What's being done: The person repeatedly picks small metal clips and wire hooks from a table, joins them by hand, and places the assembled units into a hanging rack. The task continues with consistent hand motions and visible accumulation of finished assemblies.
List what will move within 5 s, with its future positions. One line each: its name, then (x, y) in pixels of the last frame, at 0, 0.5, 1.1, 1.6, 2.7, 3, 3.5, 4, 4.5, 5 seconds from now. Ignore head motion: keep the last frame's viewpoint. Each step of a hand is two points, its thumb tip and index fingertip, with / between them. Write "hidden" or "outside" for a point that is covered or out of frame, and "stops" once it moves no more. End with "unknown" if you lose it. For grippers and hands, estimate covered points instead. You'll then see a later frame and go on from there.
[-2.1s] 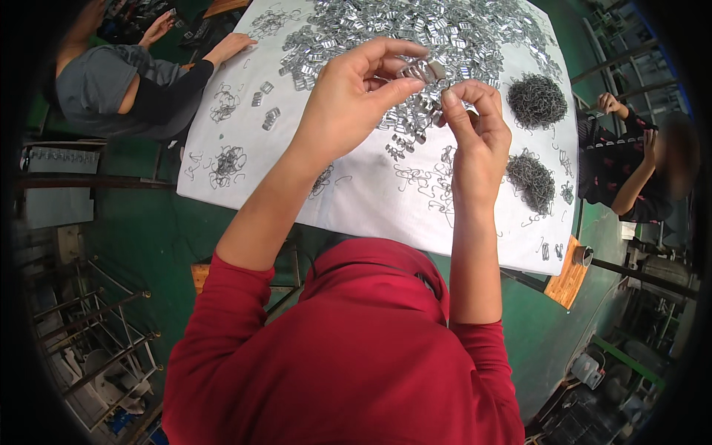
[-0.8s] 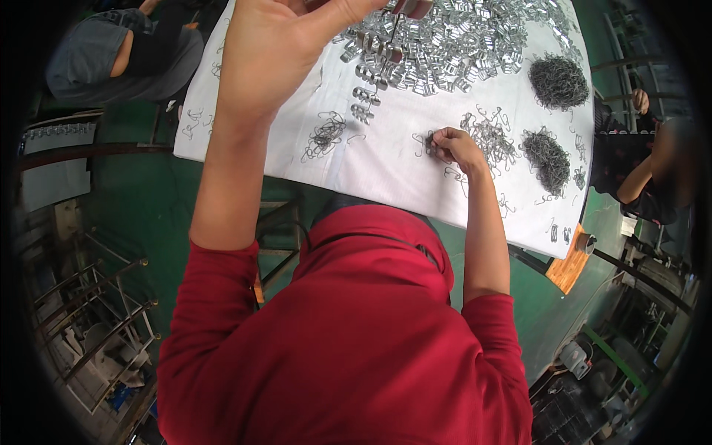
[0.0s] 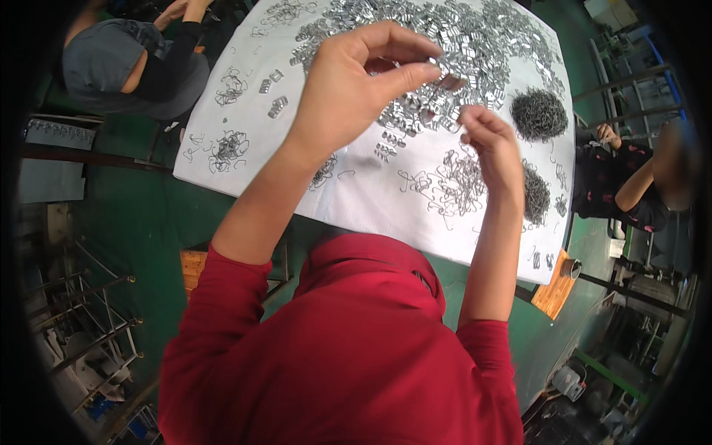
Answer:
chain of metal clips and wire hooks: (417, 117) (430, 114) (461, 98) (482, 113) (464, 80) (454, 73) (420, 110) (363, 111) (402, 66) (455, 78)
slotted silver metal clip: hidden hidden hidden (383, 109) (494, 28) (497, 23) (439, 38) (374, 64) (444, 4) (499, 31)
S-shaped wire hook: (462, 120) (479, 71) (535, 67) (533, 77) (502, 49) hidden hidden hidden hidden hidden
S-shaped wire hook: hidden hidden hidden hidden hidden hidden hidden (413, 162) outside (544, 9)
left hand: (430, 73)/(432, 53) (447, 77)/(447, 60) (402, 85)/(399, 75) (387, 110)/(383, 107) (475, 13)/(475, 4) (479, 9)/outside outside outside (421, 7)/outside (379, 35)/(381, 28)
right hand: (464, 118)/(461, 118) (483, 72)/(482, 69) (544, 75)/(535, 56) (541, 86)/(532, 75) (501, 53)/(511, 51) (486, 49)/(499, 47) (416, 157)/(419, 157) (414, 158)/(413, 164) outside/(478, 2) (566, 28)/outside

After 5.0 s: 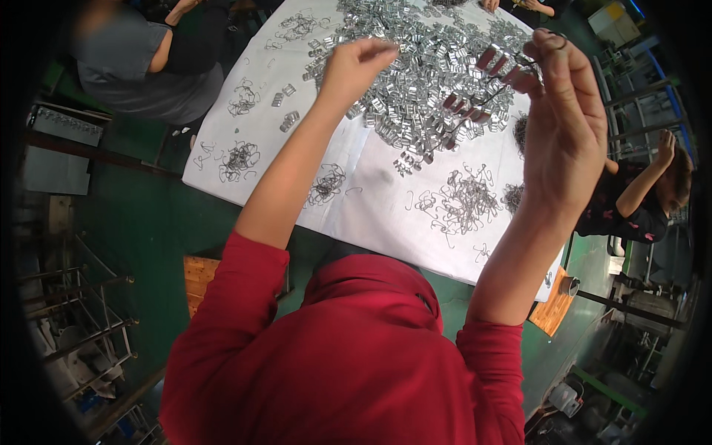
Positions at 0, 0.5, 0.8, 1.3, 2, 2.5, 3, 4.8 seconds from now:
chain of metal clips and wire hooks: (465, 111) (481, 118) (479, 132) (474, 118) (434, 129) (393, 134) (408, 67) (553, 291)
slotted silver metal clip: (506, 69) (518, 88) (507, 101) (495, 92) hidden hidden hidden hidden
slotted silver metal clip: hidden (383, 123) (422, 89) (517, 48) hidden hidden (461, 2) (654, 323)
S-shaped wire hook: (547, 49) (559, 74) (537, 78) (523, 72) hidden hidden hidden hidden
S-shaped wire hook: hidden hidden hidden hidden hidden (416, 193) (507, 84) hidden
left hand: (395, 60)/(396, 53) (380, 130)/(385, 123) (418, 78)/(417, 77) (485, 41)/(490, 31) (490, 3)/outside outside outside (390, 128)/(389, 117)
right hand: (565, 67)/(545, 36) (571, 89)/(554, 65) (545, 87)/(534, 76) (529, 79)/(519, 75) (424, 176)/(428, 178) (419, 193)/(419, 194) (527, 91)/(520, 74) unknown

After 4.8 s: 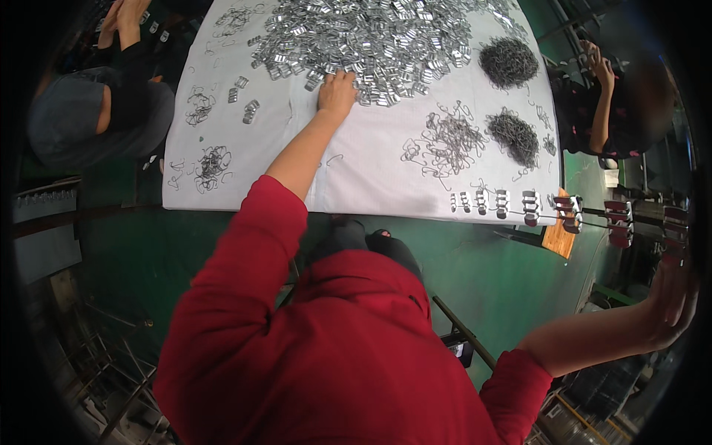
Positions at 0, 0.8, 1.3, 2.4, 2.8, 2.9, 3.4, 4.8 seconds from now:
chain of metal clips and wire hooks: (567, 210) (468, 284) (462, 281) (430, 266) (432, 269) (432, 267) (420, 249) (414, 239)
slotted silver metal clip: hidden (462, 235) (474, 270) (430, 265) (433, 264) (433, 263) hidden hidden
S-shaped wire hook: hidden hidden hidden (492, 186) (456, 260) (448, 257) (441, 242) (421, 237)
left hand: (354, 89)/(350, 78) (454, 244)/(459, 226) (466, 276)/(474, 260) (420, 271)/(429, 259) (424, 271)/(430, 257) (424, 270)/(430, 257) (403, 222)/(409, 209) (411, 237)/(409, 224)

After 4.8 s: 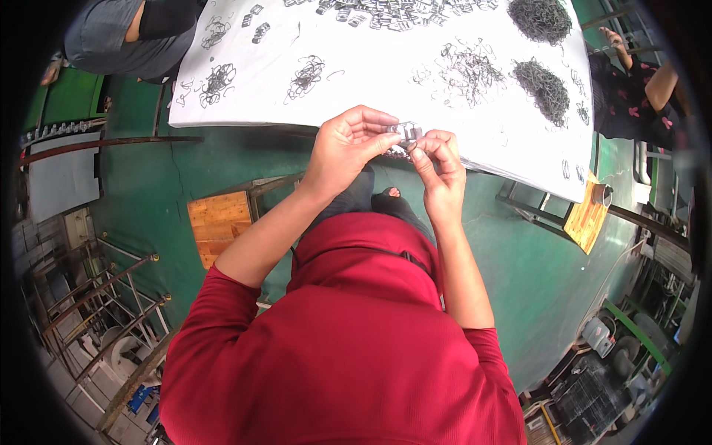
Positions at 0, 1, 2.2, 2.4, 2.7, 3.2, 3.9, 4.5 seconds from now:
chain of metal clips and wire hooks: (400, 145) (391, 170) (447, 171) (457, 172) (458, 204) (349, 408) outside outside
S-shaped wire hook: hidden (419, 75) (474, 161) (479, 167) (483, 234) hidden hidden hidden
left hand: (394, 137)/(394, 123) (376, 174)/(380, 163) (430, 179)/(432, 157) (442, 182)/(447, 156) (444, 209)/(472, 192) (433, 272)/(456, 281) (420, 351)/(431, 355) (420, 365)/(428, 367)
right hand: (411, 152)/(412, 150) (425, 76)/(424, 77) (474, 173)/(475, 169) (472, 181)/(477, 180) (472, 233)/(480, 234) (356, 428)/(360, 430) outside outside

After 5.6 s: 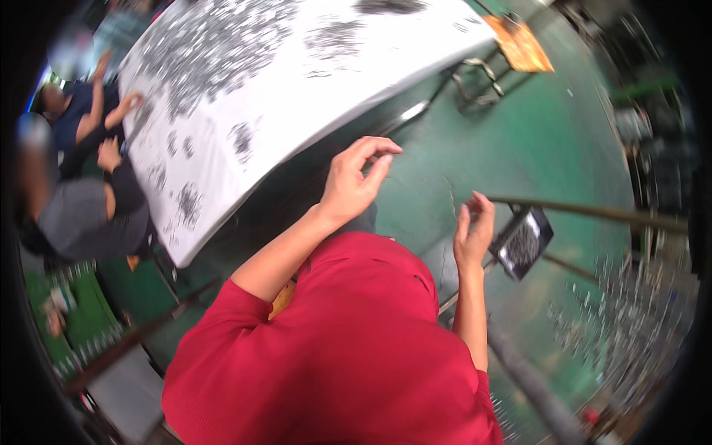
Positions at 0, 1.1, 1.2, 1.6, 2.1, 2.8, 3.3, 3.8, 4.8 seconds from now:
short chain of metal clips and wire hooks: hidden (274, 62) (273, 67) (282, 64) (293, 54) (306, 28) (288, 60) (277, 66) (254, 73)
slotted silver metal clip: hidden hidden hidden hidden hidden (269, 67) (272, 54) (264, 50) (253, 73)
left hand: (386, 157)/(395, 151) (275, 67)/(270, 63) (274, 71)/(268, 65) (283, 69)/(277, 63) (293, 64)/(292, 57) (271, 77)/(273, 66) (270, 56)/(270, 51) (262, 52)/(265, 44) (252, 75)/(249, 70)
right hand: (467, 209)/(476, 196) (318, 66)/(319, 69) (315, 57)/(316, 61) (287, 46)/(289, 48) (289, 42)/(289, 43) (306, 26)/(304, 27) (289, 56)/(290, 52) (283, 59)/(284, 55) (324, 74)/(325, 70)

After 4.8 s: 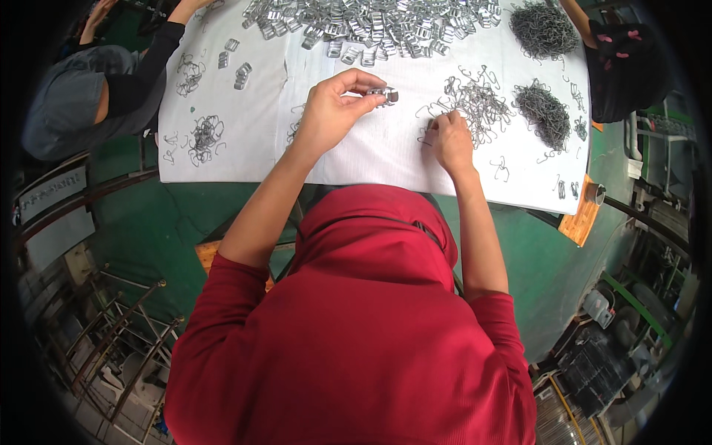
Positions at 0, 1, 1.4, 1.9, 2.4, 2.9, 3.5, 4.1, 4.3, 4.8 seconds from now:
short chain of metal clips and wire hooks: (384, 97) (417, 109) (436, 104) (444, 100) (433, 103) (420, 107) (386, 90) (377, 98) (390, 94) (404, 97)
slotted silver metal clip: (384, 96) (417, 106) (436, 103) hidden hidden hidden hidden hidden hidden hidden
slotted silver metal clip: hidden hidden hidden (356, 45) (426, 71) (433, 89) (391, 76) (384, 89) (392, 90) (407, 92)
S-shaped wire hook: hidden hidden hidden hidden hidden hidden hidden (431, 124) (421, 98) (422, 84)
left hand: (380, 99)/(382, 85) (408, 112)/(418, 97) (421, 100)/(429, 90) (358, 59)/(362, 46) (420, 82)/(416, 64) (419, 89)/(425, 77) (380, 83)/(382, 69) (374, 95)/(375, 77) (383, 97)/(384, 79) (398, 99)/(401, 86)
right hand: (435, 127)/(440, 124) (434, 100)/(439, 102) (448, 94)/(451, 94) (459, 90)/(462, 90) unknown

